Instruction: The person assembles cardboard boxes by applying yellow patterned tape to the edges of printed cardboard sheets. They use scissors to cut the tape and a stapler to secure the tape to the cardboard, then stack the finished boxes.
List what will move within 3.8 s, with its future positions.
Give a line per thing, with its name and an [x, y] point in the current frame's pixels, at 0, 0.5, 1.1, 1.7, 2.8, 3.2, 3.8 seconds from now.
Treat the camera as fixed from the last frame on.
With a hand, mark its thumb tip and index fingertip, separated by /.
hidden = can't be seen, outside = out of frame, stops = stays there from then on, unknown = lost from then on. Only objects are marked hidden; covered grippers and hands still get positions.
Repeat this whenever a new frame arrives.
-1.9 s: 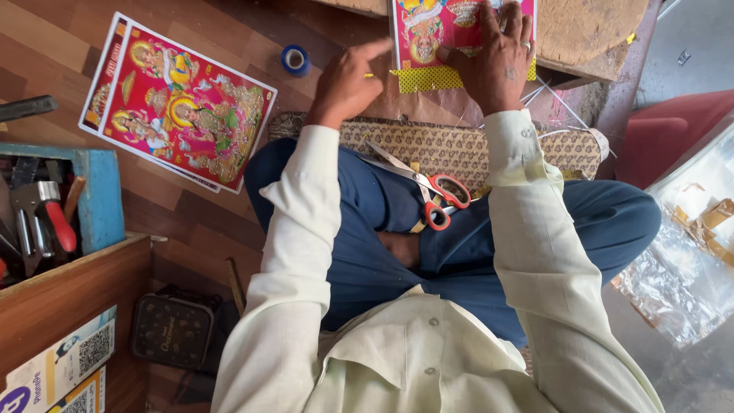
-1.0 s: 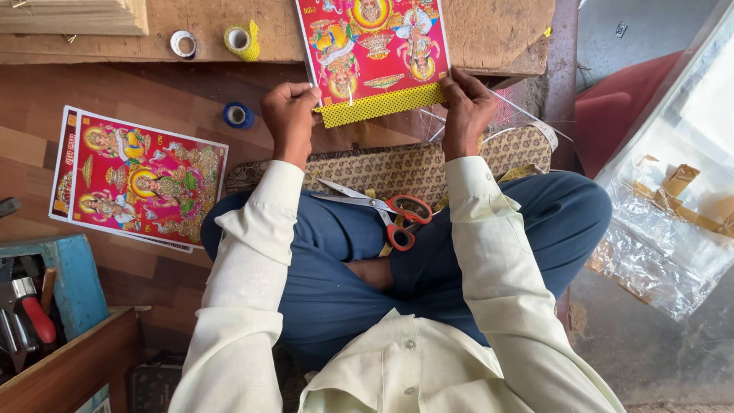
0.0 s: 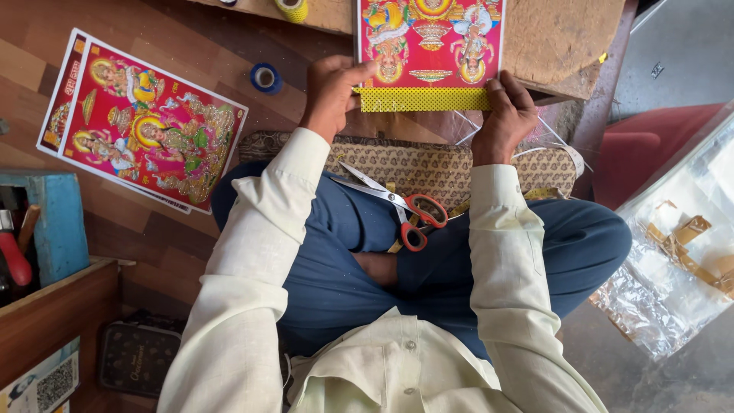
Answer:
printed cardboard sheet with yellow taped edges: [430, 34] [442, 19] [491, 91] [443, 103] [445, 100] [434, 98] [444, 96]
left hand: [371, 67]/[365, 65] [392, 82]/[387, 78] [440, 61]/outside [379, 58]/[374, 68] [397, 47]/[383, 70] [401, 47]/[390, 73] [405, 46]/[377, 73]
right hand: [495, 80]/[505, 70] [457, 89]/[451, 81] [552, 80]/[561, 60] [518, 106]/[524, 71] [471, 95]/[512, 29] [459, 60]/[464, 51] [486, 62]/[494, 59]

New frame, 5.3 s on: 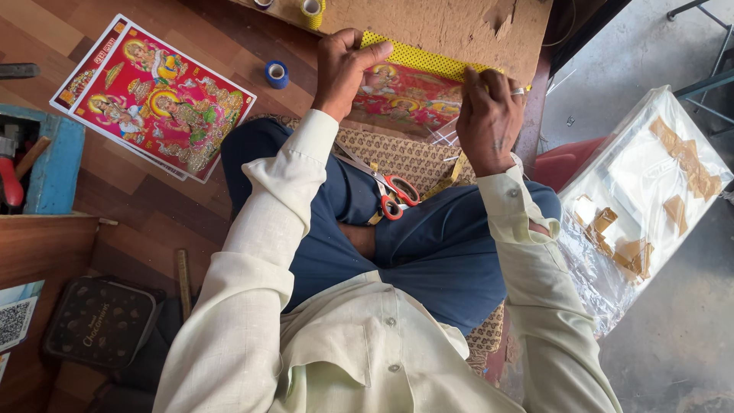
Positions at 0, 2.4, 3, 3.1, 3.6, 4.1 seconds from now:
printed cardboard sheet with yellow taped edges: [419, 89] [421, 92] [415, 90] [416, 89] [420, 91] [420, 108]
metal stapler: hidden [475, 208] [488, 136] [489, 131] [469, 153] [475, 183]
left hand: [387, 44]/[379, 52] [377, 50]/[375, 51] [380, 45]/[372, 54] [382, 46]/[372, 55] [382, 51]/[374, 60] [375, 72]/[372, 79]
right hand: [466, 90]/[469, 70] [472, 209]/[478, 198] [512, 139]/[490, 124] [511, 133]/[490, 117] [499, 149]/[473, 143] [508, 177]/[477, 168]

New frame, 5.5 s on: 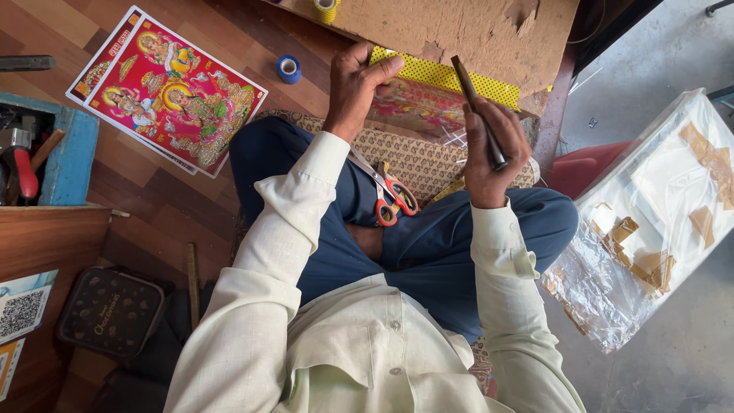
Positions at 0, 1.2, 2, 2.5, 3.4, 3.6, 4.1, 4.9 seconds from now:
printed cardboard sheet with yellow taped edges: [434, 95] [427, 103] [440, 100] [423, 94] [416, 93] [413, 96] [431, 107] [442, 105]
metal stapler: [478, 111] [444, 138] [393, 185] [408, 188] stops
left hand: [398, 57]/[396, 63] [398, 67]/[377, 87] [399, 60]/[397, 66] [403, 60]/[397, 70] [402, 40]/[400, 49] [400, 44]/[395, 52] [422, 67]/[418, 46] [468, 70]/[445, 63]
right hand: [474, 115]/[483, 102] [446, 137]/[450, 130] [402, 197]/[392, 182] [425, 71]/[433, 72] [425, 76]/[426, 58] [421, 70]/[417, 63] [430, 83]/[447, 50] [495, 75]/[496, 84]

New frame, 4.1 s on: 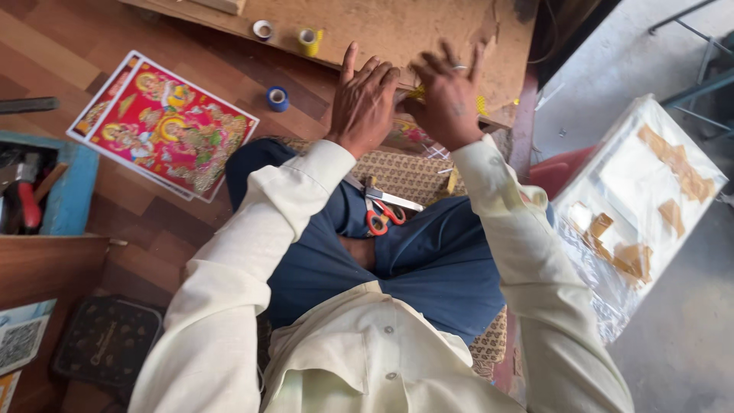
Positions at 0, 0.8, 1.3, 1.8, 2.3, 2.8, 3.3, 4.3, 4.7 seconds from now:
printed cardboard sheet with yellow taped edges: [411, 124] [421, 122] [417, 119] [420, 118] [409, 111] [408, 118] [419, 118] [440, 104] [441, 103]
left hand: [399, 89]/[394, 71] [442, 89]/[420, 85] [444, 89]/[422, 71] [412, 89]/[408, 78] [379, 79]/[379, 85] [367, 83]/[368, 89] [403, 88]/[399, 86] [406, 82]/[423, 69] [403, 83]/[423, 81]
right hand: [408, 103]/[420, 72] [466, 92]/[467, 100] [467, 95]/[477, 86] [439, 102]/[436, 91] [468, 104]/[468, 97] [490, 106]/[475, 103] [448, 130]/[453, 133] [380, 148]/[396, 125] [381, 155]/[395, 133]

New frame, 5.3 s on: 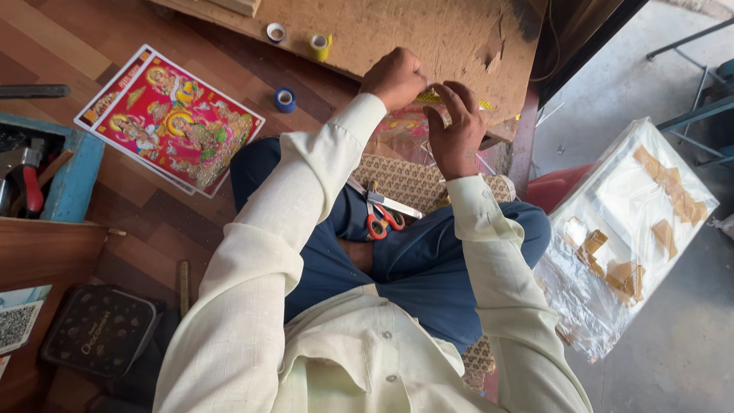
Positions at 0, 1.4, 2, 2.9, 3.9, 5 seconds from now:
printed cardboard sheet with yellow taped edges: [413, 126] [424, 124] [423, 116] [409, 115] [348, 83] [362, 59]
orange-handled scissors: [370, 208] [370, 208] [370, 208] [370, 208] [371, 215] [416, 207]
left hand: [428, 80]/[418, 84] [408, 96]/[426, 61] [407, 98]/[410, 82] [371, 194]/[376, 176] [354, 147]/[360, 138] [385, 138]/[392, 134]
right hand: [428, 111]/[436, 88] [427, 91]/[437, 88] [506, 98]/[499, 95] [427, 165]/[426, 142] [372, 226]/[381, 210] [387, 243]/[387, 203]

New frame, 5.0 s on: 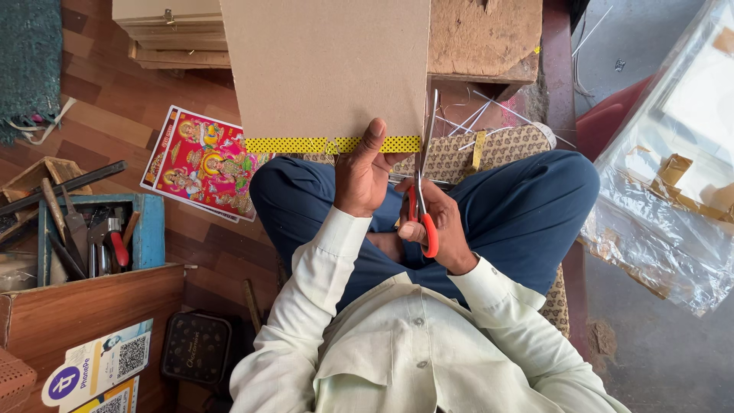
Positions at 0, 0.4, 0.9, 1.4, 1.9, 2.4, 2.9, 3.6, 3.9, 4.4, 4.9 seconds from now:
printed cardboard sheet with yellow taped edges: [329, 57] [338, 51] [361, 38] [388, 43] [394, 52] [411, 78] [401, 71] [404, 76] [406, 89] [412, 106] [393, 116]
orange-handled scissors: [420, 189] [421, 188] [433, 184] [437, 182] [442, 171] [470, 149] [449, 175] [456, 165] [467, 156] [494, 143] [490, 149]
left hand: [375, 128]/[385, 120] [381, 132]/[387, 123] [397, 145]/[406, 143] [409, 152]/[415, 145] [410, 166]/[415, 162] [413, 192]/[415, 186] [410, 180]/[415, 171] [406, 187]/[415, 176] [405, 199]/[408, 189] [401, 214]/[403, 215] [389, 210]/[389, 208]
right hand: [398, 232]/[398, 190] [393, 224]/[401, 200] [400, 210]/[408, 179] [412, 201]/[418, 172] [417, 191]/[425, 166] [445, 169]/[454, 136] [426, 198]/[430, 158] [430, 182]/[438, 152] [434, 168]/[447, 145] [460, 144]/[476, 145] [468, 163]/[474, 149]

